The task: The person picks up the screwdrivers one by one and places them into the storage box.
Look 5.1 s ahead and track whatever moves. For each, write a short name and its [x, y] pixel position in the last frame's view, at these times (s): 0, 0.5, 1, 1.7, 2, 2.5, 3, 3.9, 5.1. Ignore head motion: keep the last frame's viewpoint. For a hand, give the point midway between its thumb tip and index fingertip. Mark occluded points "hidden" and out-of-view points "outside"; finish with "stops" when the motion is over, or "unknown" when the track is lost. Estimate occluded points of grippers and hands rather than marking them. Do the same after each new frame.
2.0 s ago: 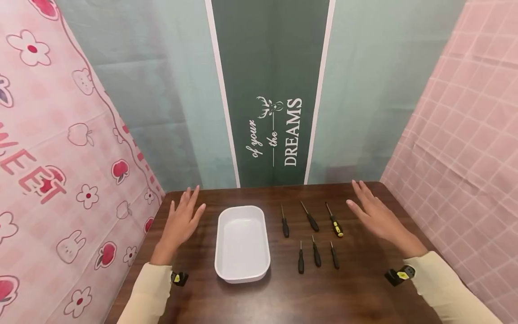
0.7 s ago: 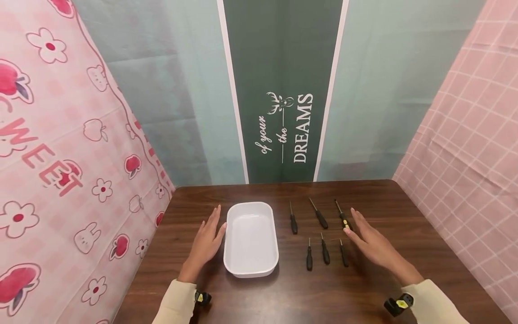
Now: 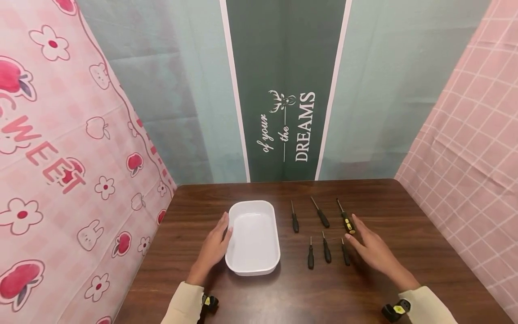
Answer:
right hand: [357, 227] [358, 234] [359, 236] [361, 239] [360, 240] [367, 234] [364, 226] [356, 225] [356, 227]

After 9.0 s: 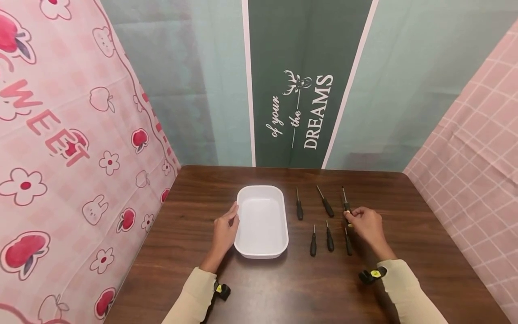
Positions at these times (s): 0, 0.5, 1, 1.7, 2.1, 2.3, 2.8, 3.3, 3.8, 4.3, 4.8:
yellow and black screwdriver: [347, 208] [344, 208] [340, 209] [336, 209] [333, 209] [332, 210] [326, 211] [324, 211] [322, 212] [319, 216] [312, 218]
right hand: [357, 217] [353, 218] [350, 219] [345, 218] [342, 219] [341, 219] [335, 221] [333, 222] [331, 224] [326, 227] [320, 229]

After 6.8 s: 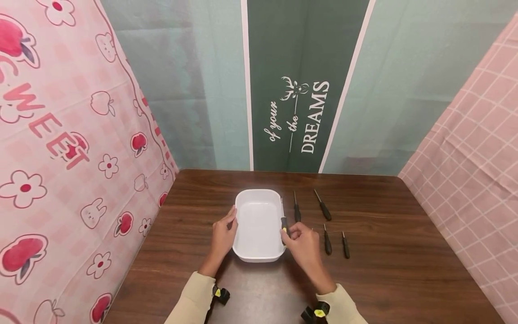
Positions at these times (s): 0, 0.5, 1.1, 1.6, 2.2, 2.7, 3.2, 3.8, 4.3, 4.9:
yellow and black screwdriver: [284, 223] [278, 223] [274, 222] [270, 221] [267, 222] [265, 222] [263, 223] [261, 222] stops
right hand: [290, 236] [284, 236] [280, 235] [276, 234] [273, 235] [270, 235] [268, 235] [267, 235] stops

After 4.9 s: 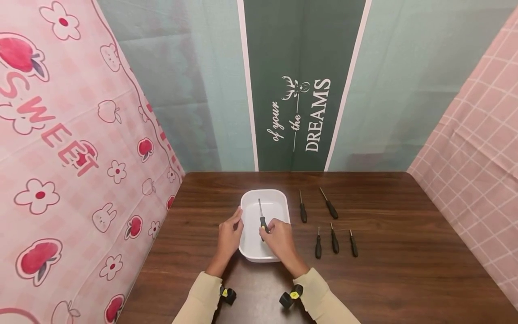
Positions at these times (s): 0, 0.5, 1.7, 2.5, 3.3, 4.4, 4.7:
yellow and black screwdriver: [263, 222] [263, 222] [263, 228] [263, 231] stops

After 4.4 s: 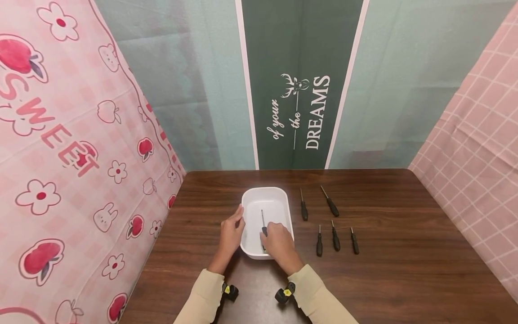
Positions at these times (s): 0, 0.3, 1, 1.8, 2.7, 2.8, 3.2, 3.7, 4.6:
right hand: [270, 237] [269, 234] [274, 221] [290, 212] [304, 208] [305, 208] [307, 207] stops

